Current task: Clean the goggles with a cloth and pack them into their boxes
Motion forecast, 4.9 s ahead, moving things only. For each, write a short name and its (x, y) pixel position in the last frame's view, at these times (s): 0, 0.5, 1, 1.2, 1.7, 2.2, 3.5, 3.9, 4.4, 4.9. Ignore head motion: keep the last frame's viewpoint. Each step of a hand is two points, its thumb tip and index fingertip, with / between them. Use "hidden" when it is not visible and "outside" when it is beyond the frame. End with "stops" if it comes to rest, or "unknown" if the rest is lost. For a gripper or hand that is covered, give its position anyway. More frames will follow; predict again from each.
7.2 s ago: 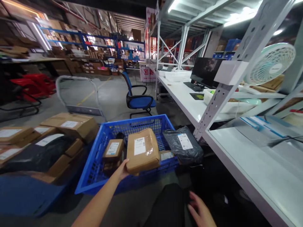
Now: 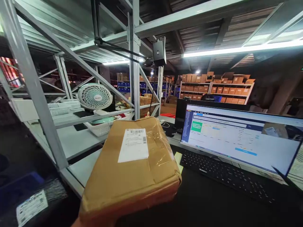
brown taped cardboard box: hidden (167, 190) (176, 196) (172, 199) (176, 212) (171, 223) (142, 225) (119, 220) (102, 222) (118, 201)
black utility knife: hidden (207, 157) (191, 154) (182, 155) (228, 198) outside outside (140, 213) (138, 180) (169, 135)

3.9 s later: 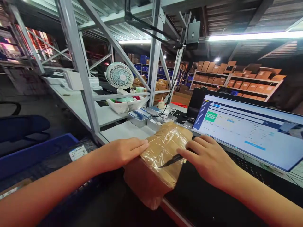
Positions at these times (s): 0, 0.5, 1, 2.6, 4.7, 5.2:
brown taped cardboard box: (159, 161) (151, 158) (155, 152) (158, 140) hidden (168, 135)
black utility knife: (172, 160) (167, 143) (187, 119) (191, 141) (204, 136) (274, 175)
left hand: (135, 148)/(151, 145) (134, 150)/(146, 141) (128, 150)/(140, 142) unknown
right hand: (193, 154)/(180, 152) (182, 138)/(172, 138) (194, 119)/(190, 121) (182, 152)/(182, 141) (205, 138)/(202, 136) (264, 169)/(266, 166)

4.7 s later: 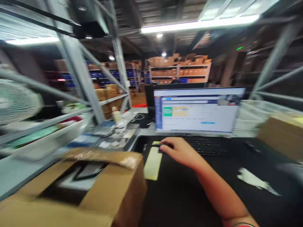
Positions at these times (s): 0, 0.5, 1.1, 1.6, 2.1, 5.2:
brown taped cardboard box: hidden (122, 161) (93, 202) (87, 215) (101, 201) (93, 214)
black utility knife: (160, 146) (227, 150) hidden hidden hidden hidden
right hand: (161, 148)/(158, 146) (220, 148)/(220, 144) (201, 136)/(201, 135) (64, 225)/(67, 213) (137, 182)/(106, 171) (135, 196)/(121, 169)

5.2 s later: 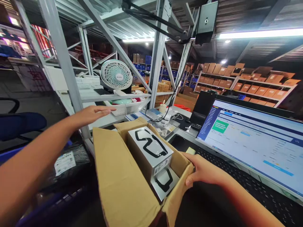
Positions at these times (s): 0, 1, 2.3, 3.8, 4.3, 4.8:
brown taped cardboard box: (140, 173) (148, 191) (184, 184) hidden (120, 137) (149, 151)
silver goggles box: (149, 150) (141, 150) outside stops
silver goggles box: (164, 182) (164, 182) (164, 177) (251, 199) (192, 175) (169, 164)
left hand: (117, 108)/(114, 109) (132, 200)/(132, 165) (160, 188)/(159, 185) unknown
right hand: (187, 189)/(174, 157) (132, 171)/(145, 139) (166, 213)/(169, 162) (257, 204)/(258, 175) (190, 170)/(196, 150) (157, 157)/(170, 141)

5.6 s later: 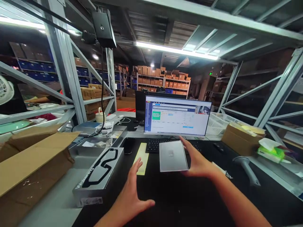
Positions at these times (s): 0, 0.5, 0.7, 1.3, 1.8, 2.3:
silver goggles box: (173, 156) (174, 166) (172, 166) (168, 167) (167, 168) (175, 171)
left hand: (152, 197)/(139, 161) (164, 178)/(154, 152) (166, 182)/(152, 153) (158, 180)/(149, 157) (158, 181)/(150, 159) (163, 183)/(158, 159)
right hand: (181, 171)/(179, 137) (185, 177)/(194, 150) (187, 164)/(187, 157) (192, 151)/(188, 159) (186, 158)/(191, 166) (192, 162)/(196, 168)

